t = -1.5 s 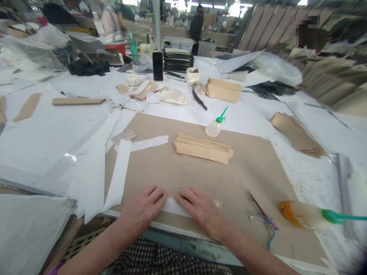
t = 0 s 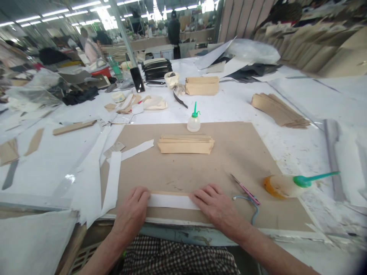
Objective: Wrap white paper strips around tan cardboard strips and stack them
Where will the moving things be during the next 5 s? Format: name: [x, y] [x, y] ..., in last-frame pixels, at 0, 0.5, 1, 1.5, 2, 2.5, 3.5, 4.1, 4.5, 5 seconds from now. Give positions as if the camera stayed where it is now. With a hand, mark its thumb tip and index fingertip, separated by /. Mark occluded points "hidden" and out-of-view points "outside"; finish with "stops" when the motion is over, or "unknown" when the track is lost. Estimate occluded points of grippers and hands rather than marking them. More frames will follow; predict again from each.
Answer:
tan cardboard strip with white paper backing: [173, 200] [175, 202] [174, 203] [174, 204] [175, 203] [173, 202] [171, 216] [180, 241] [178, 254] [180, 262]
left hand: [145, 199]/[152, 199] [188, 203]/[192, 199] [202, 196]/[203, 194] [199, 202]/[204, 198] [199, 204]/[205, 196] [197, 201]/[200, 197] [199, 225]/[203, 216] [197, 253]/[201, 239] [195, 265]/[200, 257] [198, 270]/outside
right hand: [195, 203]/[190, 198] [199, 205]/[195, 201] [206, 217]/[201, 205] [207, 216]/[202, 204] [214, 207]/[207, 190] [209, 208]/[202, 196] [227, 222]/[215, 205] [216, 248]/[212, 246] [213, 270]/[208, 271] outside/[203, 269]

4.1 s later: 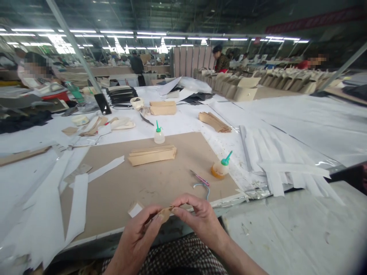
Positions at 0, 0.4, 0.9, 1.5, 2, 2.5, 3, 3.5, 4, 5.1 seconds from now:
tan cardboard strip with white paper backing: [150, 215] [148, 221] [148, 219] [153, 221] [154, 222] [159, 221] [163, 220] [165, 220] [164, 234] [172, 228]
left hand: [162, 218]/[167, 212] [161, 224]/[165, 222] [162, 223]/[167, 219] [163, 215]/[163, 211] [160, 214]/[163, 216] [162, 213]/[164, 219] [165, 212]/[169, 217] [169, 210]/[172, 212] [172, 208]/[171, 212] [173, 209]/[171, 217]
right hand: [173, 208]/[172, 209] [169, 217]/[167, 221] [167, 218]/[163, 218] [169, 215]/[160, 213] [169, 214]/[166, 220] [171, 213]/[169, 218] [175, 209]/[173, 215] [178, 206]/[177, 212] stops

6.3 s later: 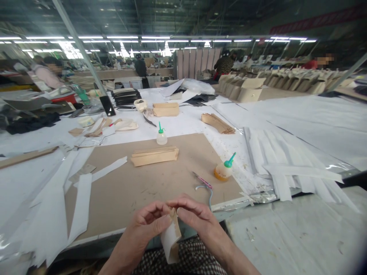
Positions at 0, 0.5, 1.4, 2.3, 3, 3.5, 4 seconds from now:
tan cardboard strip with white paper backing: [171, 239] [168, 233] [161, 235] [161, 230] [153, 216] [152, 214] [157, 208]
left hand: [170, 216]/[168, 219] [161, 216]/[162, 213] [160, 220]/[163, 224] [157, 211]/[156, 205] [144, 205]/[148, 202] [143, 201]/[145, 207] [143, 195]/[150, 194]
right hand: [178, 208]/[170, 207] [169, 213]/[166, 215] [173, 212]/[164, 214] [163, 206]/[161, 207] [153, 203]/[150, 208] [151, 202]/[150, 207] [154, 193]/[155, 199]

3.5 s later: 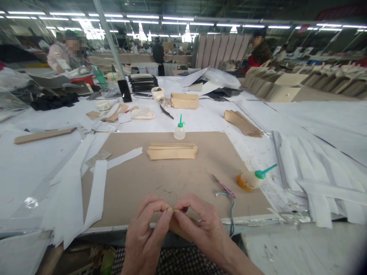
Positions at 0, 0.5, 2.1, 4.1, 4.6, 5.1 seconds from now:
tan cardboard strip with white paper backing: [178, 228] [179, 216] [200, 228] [203, 231] [195, 233] [167, 215]
left hand: [168, 209]/[169, 216] [164, 199]/[170, 196] [208, 205]/[199, 199] [199, 203]/[197, 203] [192, 207]/[192, 209] [165, 190]/[161, 188]
right hand: [176, 211]/[174, 217] [177, 199]/[177, 205] [253, 184]/[258, 174] unknown

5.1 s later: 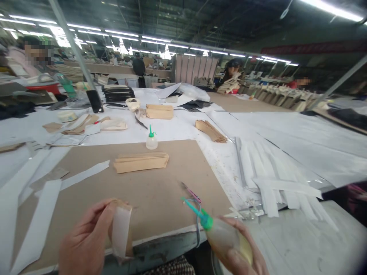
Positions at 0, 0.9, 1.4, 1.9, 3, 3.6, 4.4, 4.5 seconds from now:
tan cardboard strip with white paper backing: [122, 231] [148, 247] [154, 266] [142, 269] [143, 259] [138, 263] [132, 274] [132, 274]
left hand: [120, 203]/[120, 202] [148, 219]/[144, 207] [156, 219]/[149, 222] [139, 223]/[145, 225] [142, 238]/[144, 245] [139, 242]/[140, 248] [138, 255]/[141, 265] [137, 253]/[139, 262]

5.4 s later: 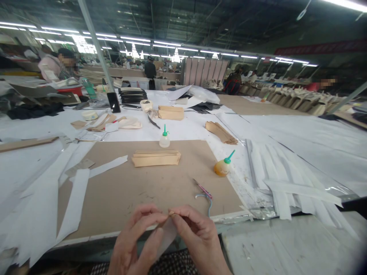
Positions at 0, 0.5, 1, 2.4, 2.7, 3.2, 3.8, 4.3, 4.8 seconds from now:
tan cardboard strip with white paper backing: [166, 236] [162, 246] [162, 243] [167, 231] [155, 254] [161, 248] [160, 237] [162, 227] [161, 229]
left hand: [159, 227]/[164, 218] [165, 215]/[162, 220] [161, 217]/[159, 221] [163, 227]/[166, 217] [153, 225]/[157, 218] [153, 223]/[155, 215] [150, 213]/[147, 213] [157, 214]/[153, 220] [150, 206]/[151, 200]
right hand: [173, 217]/[167, 218] [170, 222]/[163, 223] [167, 221]/[161, 224] [172, 207]/[168, 213] [172, 209]/[164, 206] [160, 212]/[158, 219] [160, 200]/[151, 205] [159, 203]/[158, 209] [163, 199]/[153, 197]

